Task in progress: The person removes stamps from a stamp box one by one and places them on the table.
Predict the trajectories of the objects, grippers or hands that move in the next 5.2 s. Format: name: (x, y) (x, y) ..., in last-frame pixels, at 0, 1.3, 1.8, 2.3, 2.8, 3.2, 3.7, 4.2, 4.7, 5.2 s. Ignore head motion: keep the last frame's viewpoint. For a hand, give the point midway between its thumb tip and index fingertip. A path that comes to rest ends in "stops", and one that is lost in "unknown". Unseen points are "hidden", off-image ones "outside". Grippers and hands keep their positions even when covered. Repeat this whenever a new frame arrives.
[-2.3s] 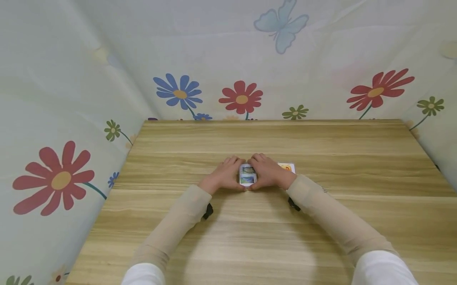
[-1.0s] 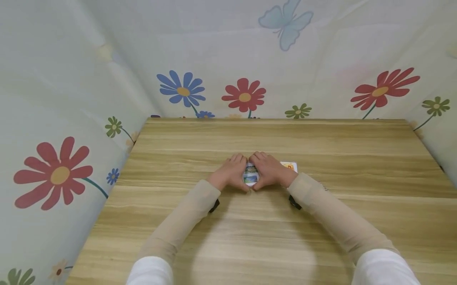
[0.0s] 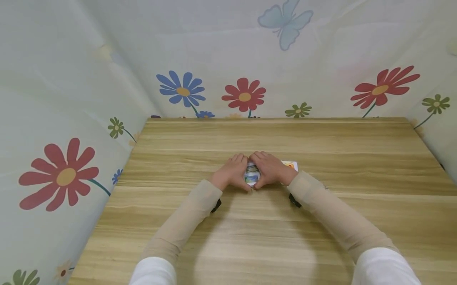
right hand: (246, 173) (246, 173) (247, 173) (247, 171) (250, 174) (255, 173) (263, 169) (256, 170) stops

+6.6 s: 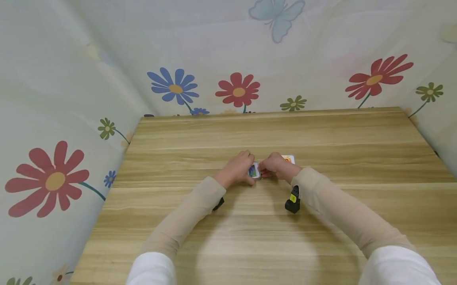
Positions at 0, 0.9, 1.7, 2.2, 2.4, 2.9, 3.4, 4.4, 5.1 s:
clear plastic box lid: (249, 169) (249, 170) (249, 170) (248, 170) (248, 170) (248, 168) (249, 158) (247, 151) (246, 150)
left hand: (249, 172) (249, 172) (249, 172) (239, 172) (239, 172) (240, 171) (239, 159) (238, 152) (235, 149)
right hand: (254, 168) (252, 169) (250, 171) (250, 171) (250, 170) (252, 169) (251, 158) (249, 150) (253, 149)

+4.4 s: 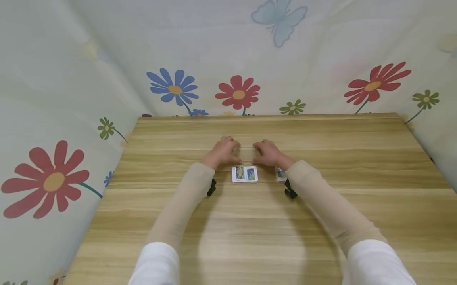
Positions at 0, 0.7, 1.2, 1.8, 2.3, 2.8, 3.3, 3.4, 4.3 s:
left hand: (237, 154) (234, 151) (231, 152) (236, 168) (235, 174) stops
right hand: (248, 153) (251, 151) (249, 151) (246, 166) (244, 171) (243, 170) stops

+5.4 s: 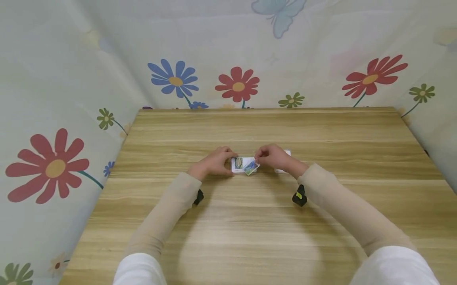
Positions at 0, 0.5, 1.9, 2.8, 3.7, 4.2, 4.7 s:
blue landscape stamp: (251, 167) (249, 176) (239, 190) stops
right hand: (251, 160) (252, 172) (243, 188) (244, 187) (244, 179) (241, 172) (238, 166)

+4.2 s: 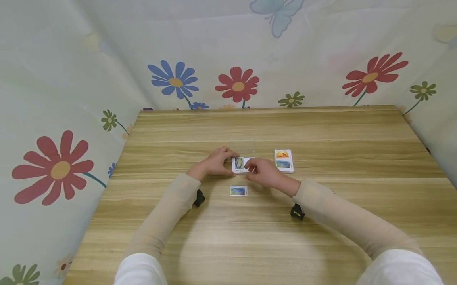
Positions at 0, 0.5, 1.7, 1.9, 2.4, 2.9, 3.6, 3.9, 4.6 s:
right hand: (241, 172) (238, 166) stops

